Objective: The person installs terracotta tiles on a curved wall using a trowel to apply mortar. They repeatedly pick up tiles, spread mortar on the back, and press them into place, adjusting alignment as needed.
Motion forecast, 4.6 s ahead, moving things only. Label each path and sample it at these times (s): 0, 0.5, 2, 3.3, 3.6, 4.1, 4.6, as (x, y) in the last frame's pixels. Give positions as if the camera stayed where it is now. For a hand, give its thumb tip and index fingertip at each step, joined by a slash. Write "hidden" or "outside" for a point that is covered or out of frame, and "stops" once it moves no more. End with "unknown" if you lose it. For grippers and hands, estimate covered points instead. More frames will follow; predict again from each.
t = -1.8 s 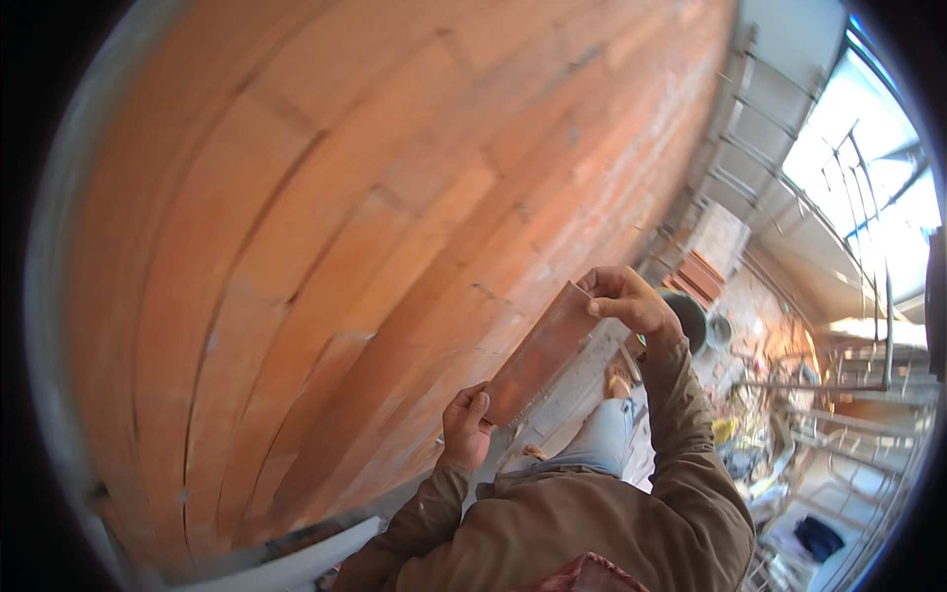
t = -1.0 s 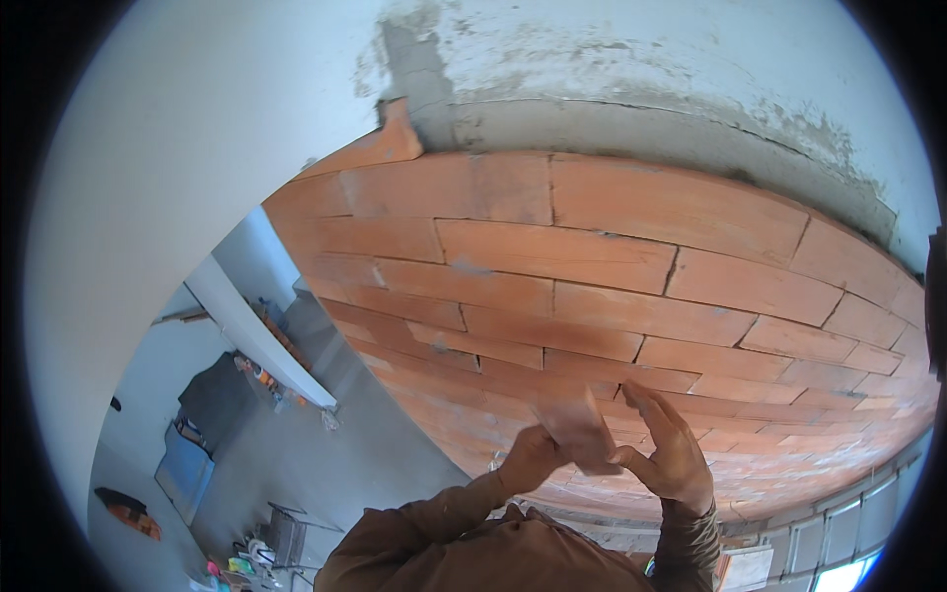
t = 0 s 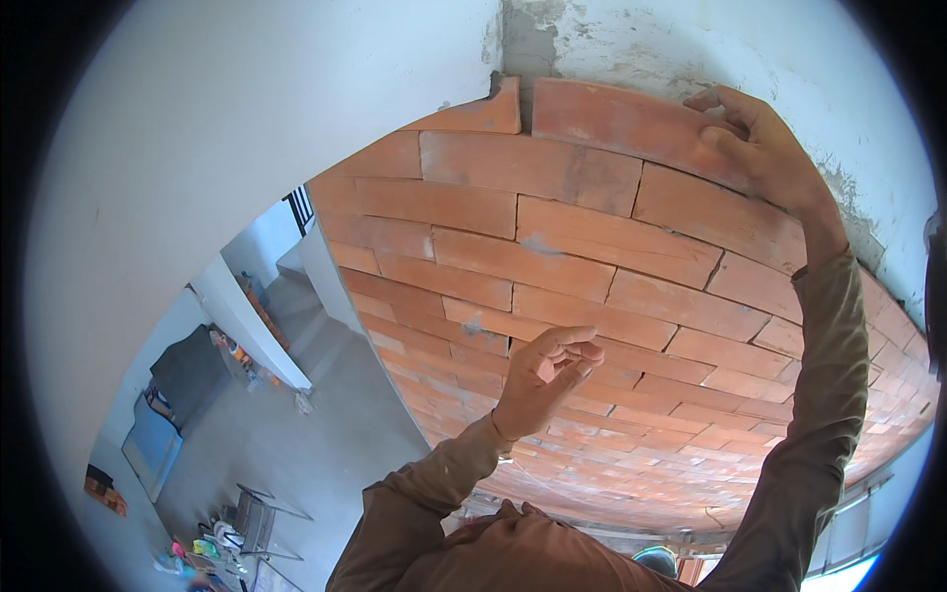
left hand: (586, 366)/(592, 329) (593, 365)/(602, 339) (642, 99)/(628, 97) (650, 164)/(625, 92) (648, 149)/(628, 78) (624, 135)/(613, 68) (620, 133)/(608, 66)
right hand: (710, 131)/(694, 108) (696, 124)/(680, 108) (716, 123)/(703, 116) (726, 182)/(733, 182) (725, 173)/(731, 172) (717, 169)/(724, 161) (714, 171)/(723, 160)

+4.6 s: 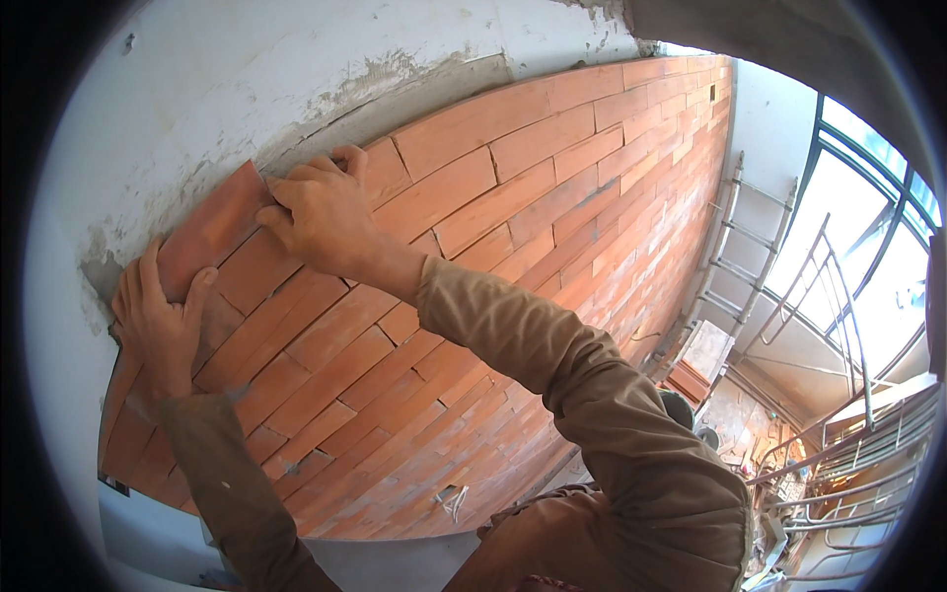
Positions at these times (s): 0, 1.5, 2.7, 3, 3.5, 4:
left hand: (202, 269)/(157, 236) (228, 253)/(165, 223) stops
right hand: (266, 216)/(274, 194) (282, 196)/(295, 173) (276, 212)/(285, 181) (296, 193)/(289, 164) (287, 195)/(288, 165) (283, 195)/(293, 169)

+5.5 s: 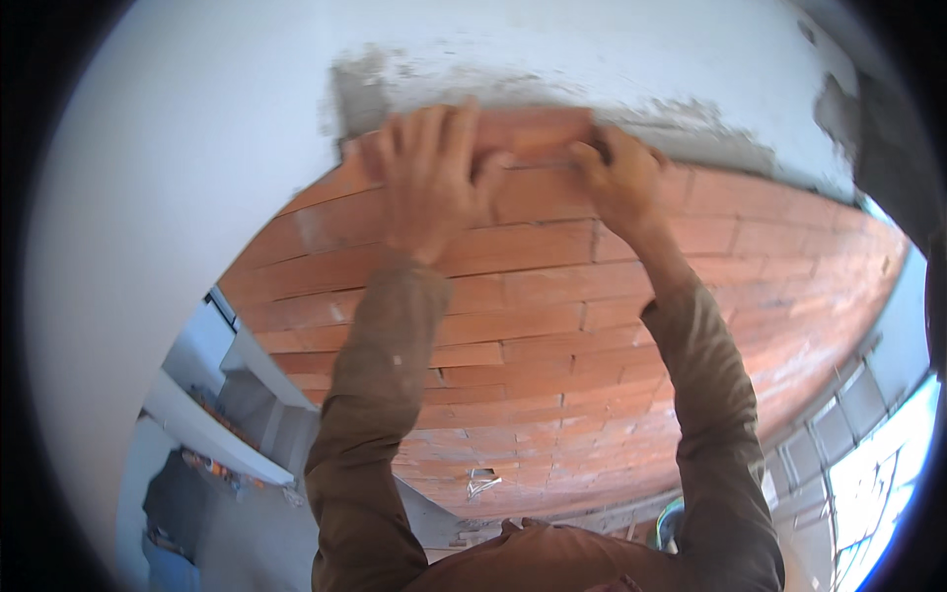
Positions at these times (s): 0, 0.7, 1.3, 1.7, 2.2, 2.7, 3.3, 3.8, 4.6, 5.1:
darker reddish terracotta tile: (488, 135) (555, 286) (622, 494) (697, 503) (714, 509) (713, 513) (713, 513) (713, 513) hidden hidden
orange terracotta tile with ribbed back: hidden hidden (716, 518) (716, 518) (716, 518) (714, 518) (723, 495) (667, 446) (592, 395) (564, 200)
left hand: (505, 152)/(470, 102) (541, 296)/(518, 272) (615, 478)/(612, 489) (666, 529)/(657, 533) (638, 570)/(638, 566) (650, 561)/(649, 558) (633, 563)/(635, 554) (674, 448)/(662, 401) (542, 421)/(538, 414) (500, 210)/(479, 174)
right hand: (574, 146)/(590, 141) (655, 305)/(666, 282) (636, 489)/(621, 495) (687, 524)/(690, 524) (713, 525)/(713, 522) (718, 526)/(724, 522) (727, 503)/(728, 499) (683, 457)/(689, 446) (650, 373)/(660, 332) (677, 196)/(672, 162)

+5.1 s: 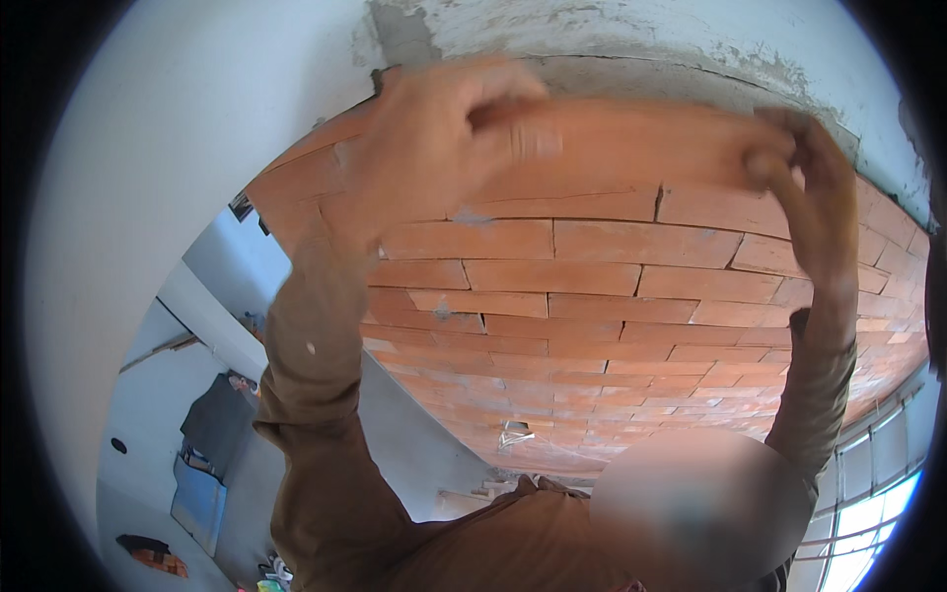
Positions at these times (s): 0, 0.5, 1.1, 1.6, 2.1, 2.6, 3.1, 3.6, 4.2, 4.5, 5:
orange terracotta tile with ribbed back: (621, 145) (559, 71) (574, 66) (578, 66) (567, 71) (556, 76) (531, 77) (599, 70) (668, 466) (629, 492) (584, 501)
left hand: (541, 145)/(522, 106) (487, 58)/(472, 46) (578, 100)/(542, 37) (579, 97)/(540, 35) (578, 100)/(538, 34) (576, 113)/(527, 43) (523, 141)/(481, 90) (488, 226)/(490, 175) (639, 425)/(638, 441) (620, 485)/(613, 488) (581, 495)/(574, 498)
right hand: (750, 160)/(747, 120) (654, 63)/(653, 45) (650, 55)/(643, 42) (648, 53)/(640, 42) (643, 51)/(635, 44) (643, 55)/(632, 42) (632, 61)/(628, 44) (727, 110)/(736, 89) (708, 489)/(717, 485) (675, 534)/(682, 534) (669, 544)/(667, 550)

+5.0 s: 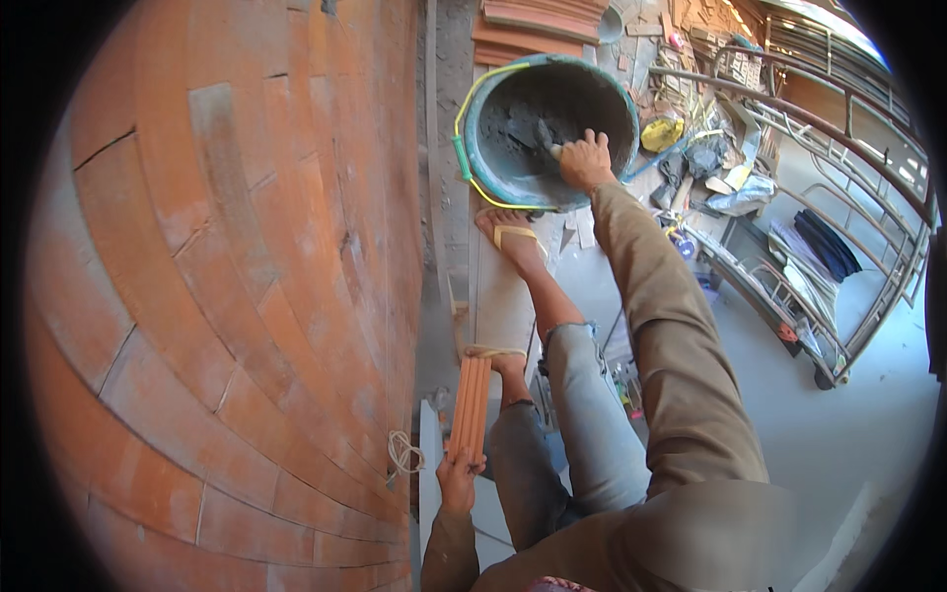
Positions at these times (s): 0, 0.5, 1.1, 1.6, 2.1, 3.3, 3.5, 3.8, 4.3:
orange terracotta tile with ribbed back: (469, 411) (461, 311) (441, 75) (435, 84) (439, 83) (429, 95) stops
trowel with wooden handle: (552, 147) (579, 109) (591, 124) (537, 102) (593, 113) (582, 135) (579, 150) (575, 157) (576, 126)
left hand: (464, 447)/(469, 444) (458, 363)/(463, 355) (439, 110)/(444, 107) (435, 112)/(450, 115) (438, 107)/(457, 117) (436, 119)/(441, 125) (433, 121)/(440, 125) (432, 119)/(437, 125) (431, 121)/(444, 133)
right hand: (558, 153)/(569, 149) (585, 132)/(589, 125) (598, 140)/(603, 140) (539, 128)/(544, 132) (594, 132)/(603, 132) (591, 159)/(595, 157) (595, 179)/(596, 174) (590, 191)/(591, 184) (584, 153)/(587, 146)

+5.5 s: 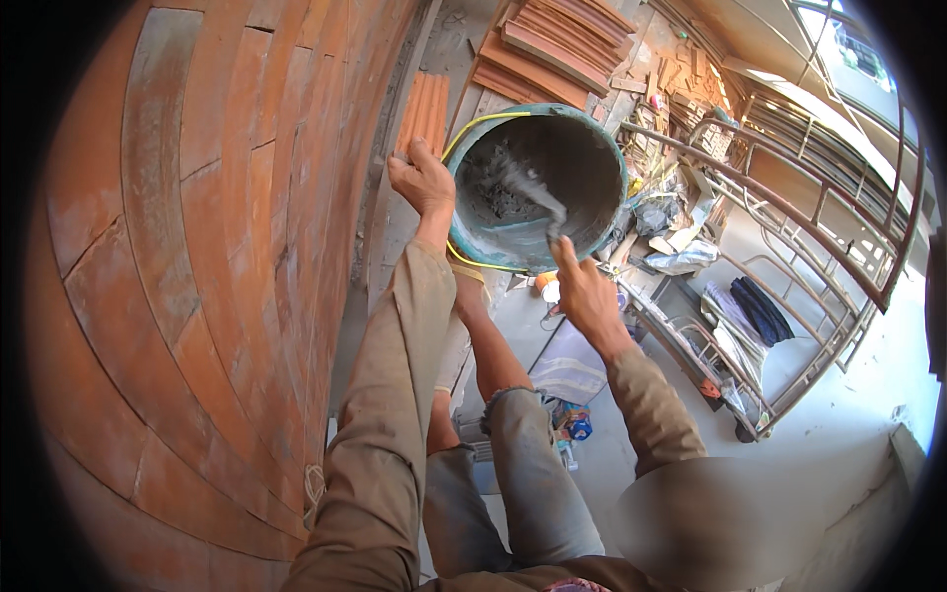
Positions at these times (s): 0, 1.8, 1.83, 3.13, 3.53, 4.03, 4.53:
orange terracotta tile with ribbed back: (423, 118) (472, 293) (485, 304) (446, 288) (445, 290) (411, 299) (384, 330)
trowel with wooden handle: (553, 218) (604, 232) (608, 233) (553, 277) (502, 296) (527, 288) (572, 236)
left hand: (414, 137)/(416, 152) (393, 358)/(419, 321) (401, 376)/(427, 333) (413, 327)/(431, 315) (414, 337)/(426, 331) (377, 363)/(393, 351) (364, 385)/(378, 383)
right hand: (563, 276)/(562, 241) (548, 278)/(585, 264) (545, 275)/(585, 263) (521, 348)/(541, 315) (495, 340)/(513, 315) (555, 351)/(527, 357) (577, 280)/(585, 275)

